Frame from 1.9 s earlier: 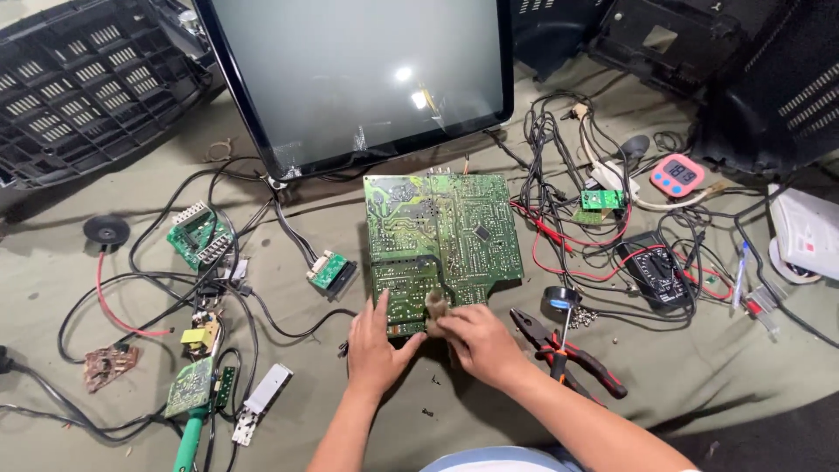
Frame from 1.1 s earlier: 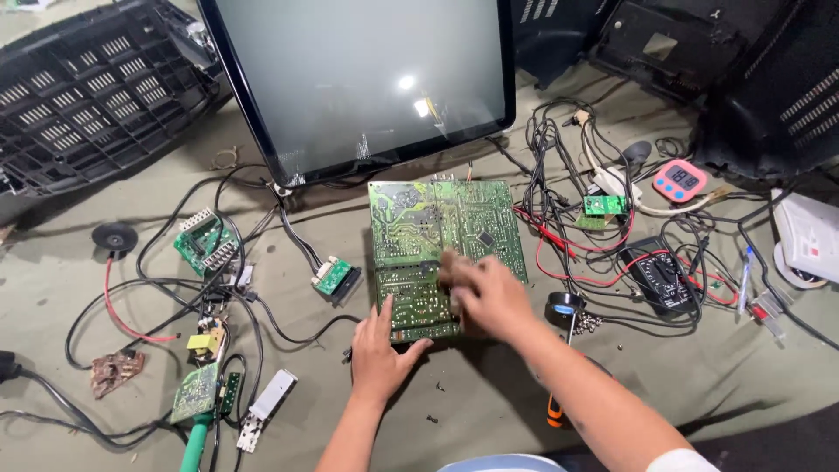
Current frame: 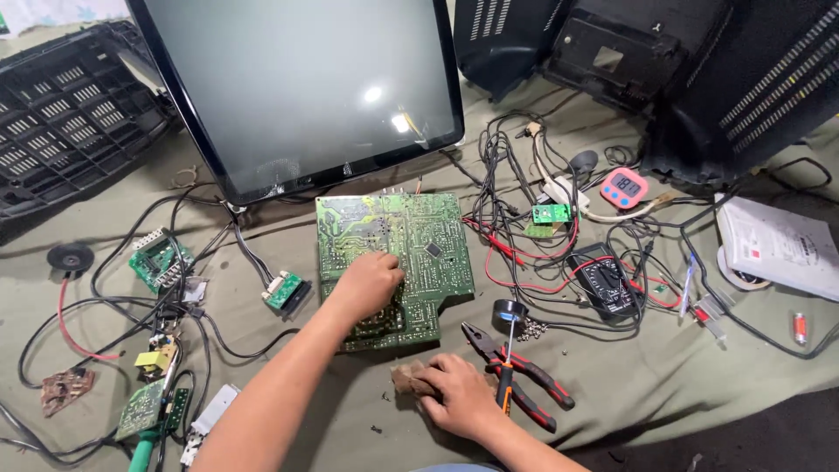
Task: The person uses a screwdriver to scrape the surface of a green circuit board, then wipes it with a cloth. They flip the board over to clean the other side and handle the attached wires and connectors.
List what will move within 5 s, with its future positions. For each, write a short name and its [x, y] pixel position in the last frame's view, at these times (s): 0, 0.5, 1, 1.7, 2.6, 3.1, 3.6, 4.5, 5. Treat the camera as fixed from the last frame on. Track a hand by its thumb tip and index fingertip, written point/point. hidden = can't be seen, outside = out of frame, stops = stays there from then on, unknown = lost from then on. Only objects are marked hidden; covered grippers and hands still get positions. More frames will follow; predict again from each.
brown cloth rag: [409, 380] [409, 380] [408, 380] [406, 379] [407, 315] [438, 324] [444, 305] [428, 340] [427, 321]
left hand: [387, 281]/[391, 283] [386, 276]/[395, 275] [394, 286]/[395, 287] [333, 329]/[301, 302] [336, 339]/[322, 316] [332, 340]/[320, 318] [333, 341]/[316, 320] [368, 358]/[314, 310] [368, 358]/[313, 310]
right hand: [425, 400]/[417, 376] [424, 398]/[418, 376] [426, 398]/[419, 375] [430, 388]/[414, 368] [419, 329]/[404, 314] [453, 336]/[434, 322] [459, 323]/[438, 298] [441, 352]/[419, 337] [439, 342]/[424, 322]

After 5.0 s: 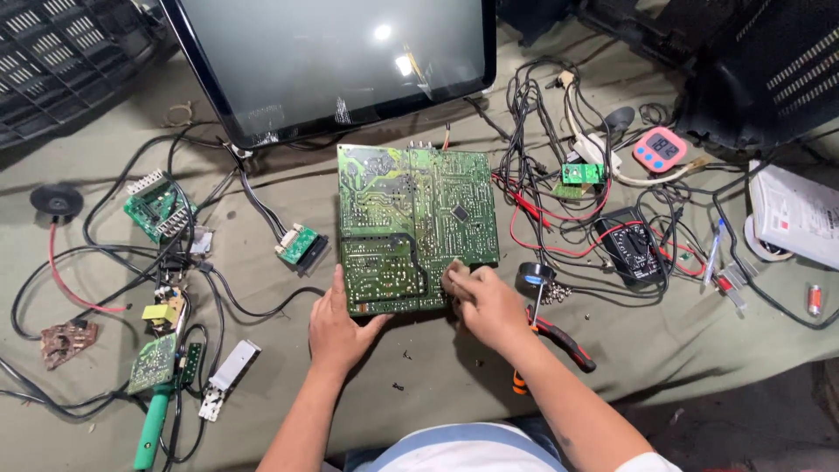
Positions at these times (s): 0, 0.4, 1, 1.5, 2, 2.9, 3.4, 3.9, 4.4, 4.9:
brown cloth rag: [454, 279] [446, 284] [450, 295] [456, 305] [474, 256] [469, 259] [416, 344] [365, 360] [350, 359] [359, 347]
left hand: [391, 316]/[335, 265] [391, 317]/[336, 266] [390, 316]/[336, 265] [390, 316]/[335, 265] [387, 317]/[335, 266] [386, 317]/[334, 266] [444, 386]/[404, 331] [359, 317]/[351, 298] [327, 293]/[332, 289] [344, 287]/[344, 277]
right hand: [466, 301]/[449, 281] [460, 299]/[441, 279] [460, 318]/[444, 297] [470, 320]/[446, 303] [489, 273]/[470, 251] [476, 283]/[463, 260] [431, 357]/[411, 315] [417, 374]/[409, 342] [418, 369]/[410, 346] [416, 369]/[411, 351]

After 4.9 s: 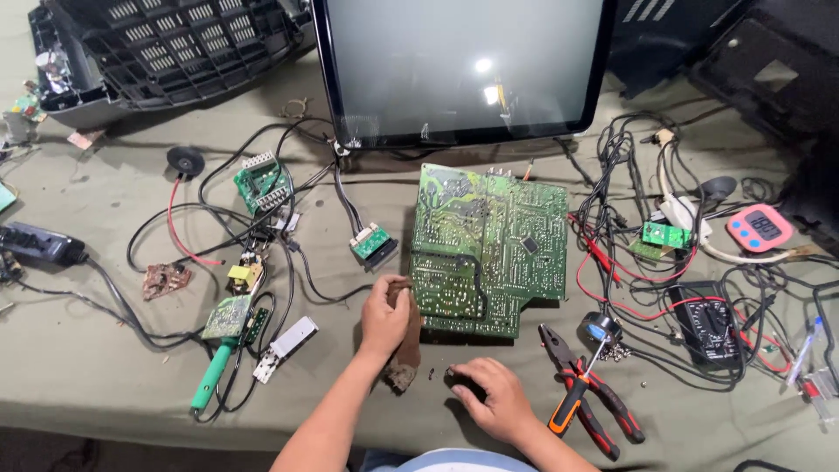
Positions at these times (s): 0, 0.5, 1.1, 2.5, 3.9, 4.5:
brown cloth rag: [405, 351] [409, 329] [411, 325] [401, 305] [410, 335] [411, 346]
left hand: [403, 292]/[406, 282] [419, 260]/[423, 246] [424, 248]/[429, 234] [386, 255]/[386, 237] [420, 294]/[426, 274] [427, 299]/[430, 278]

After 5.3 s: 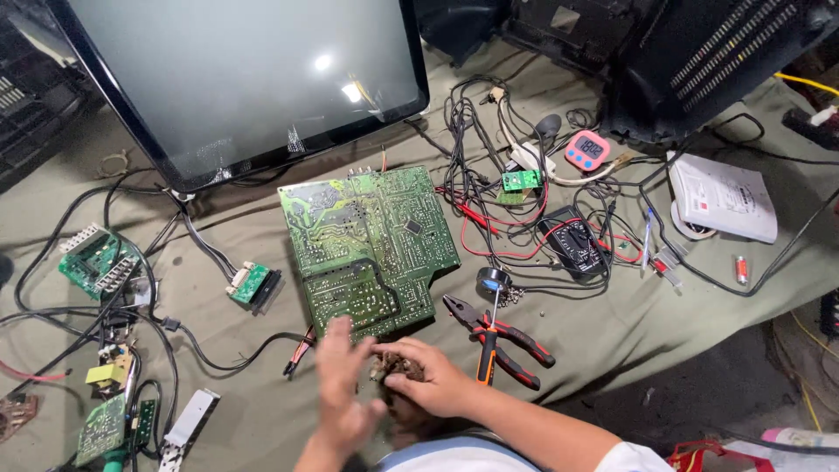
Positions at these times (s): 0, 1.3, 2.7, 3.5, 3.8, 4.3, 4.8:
brown cloth rag: [399, 378] [418, 279] [337, 266] [309, 281] [335, 274] [337, 294] [333, 314]
left hand: [383, 406]/[371, 340] [327, 322]/[294, 289] [330, 326]/[296, 292] [330, 326]/[295, 291] [332, 325]/[295, 290] [328, 326]/[296, 290] [317, 326]/[298, 292]
right hand: [388, 379]/[376, 350] [425, 291]/[410, 280] [344, 282]/[335, 267] [323, 298]/[308, 292] [348, 287]/[330, 280] [349, 315]/[332, 297] [344, 334]/[335, 314]

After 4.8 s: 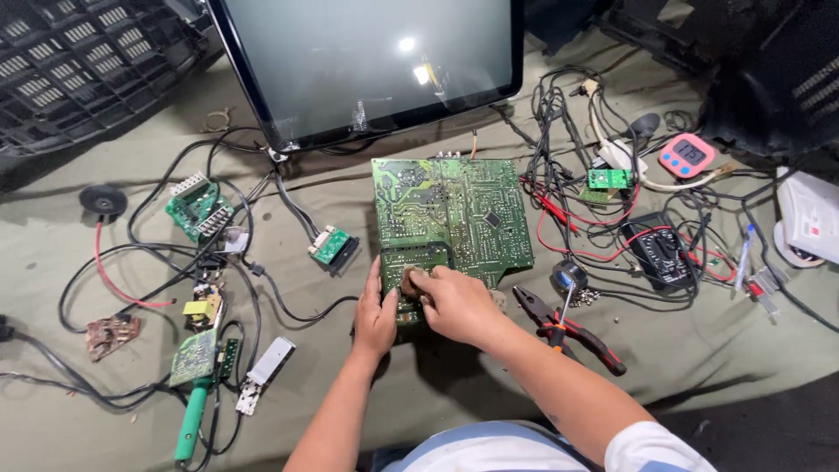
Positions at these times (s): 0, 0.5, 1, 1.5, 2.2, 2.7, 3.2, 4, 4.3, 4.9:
brown cloth rag: [413, 282] [410, 303] [411, 319] [407, 327] [409, 338] [441, 337] [462, 296] [454, 290] [446, 267] [456, 263]
right hand: [423, 303]/[414, 283] [421, 336]/[411, 305] [424, 349]/[409, 321] [422, 352]/[419, 343] [424, 365]/[413, 343] [459, 353]/[440, 336] [479, 313]/[459, 301] [467, 315]/[451, 298] [461, 291]/[444, 271] [472, 277]/[451, 265]

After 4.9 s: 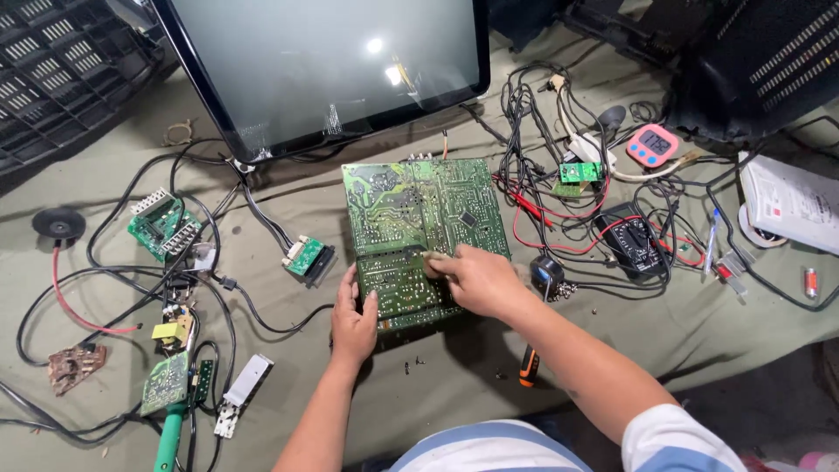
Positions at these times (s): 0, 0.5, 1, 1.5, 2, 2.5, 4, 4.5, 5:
brown cloth rag: [434, 265] [433, 259] [420, 244] [403, 250] [396, 250] [391, 262] [512, 251] stops
right hand: [451, 278]/[430, 267] [448, 269]/[429, 256] [435, 255]/[415, 242] [416, 264]/[400, 254] [409, 266]/[396, 261] [408, 279]/[390, 268] [493, 201]/[502, 206] [490, 202]/[496, 209] [485, 212]/[494, 212]

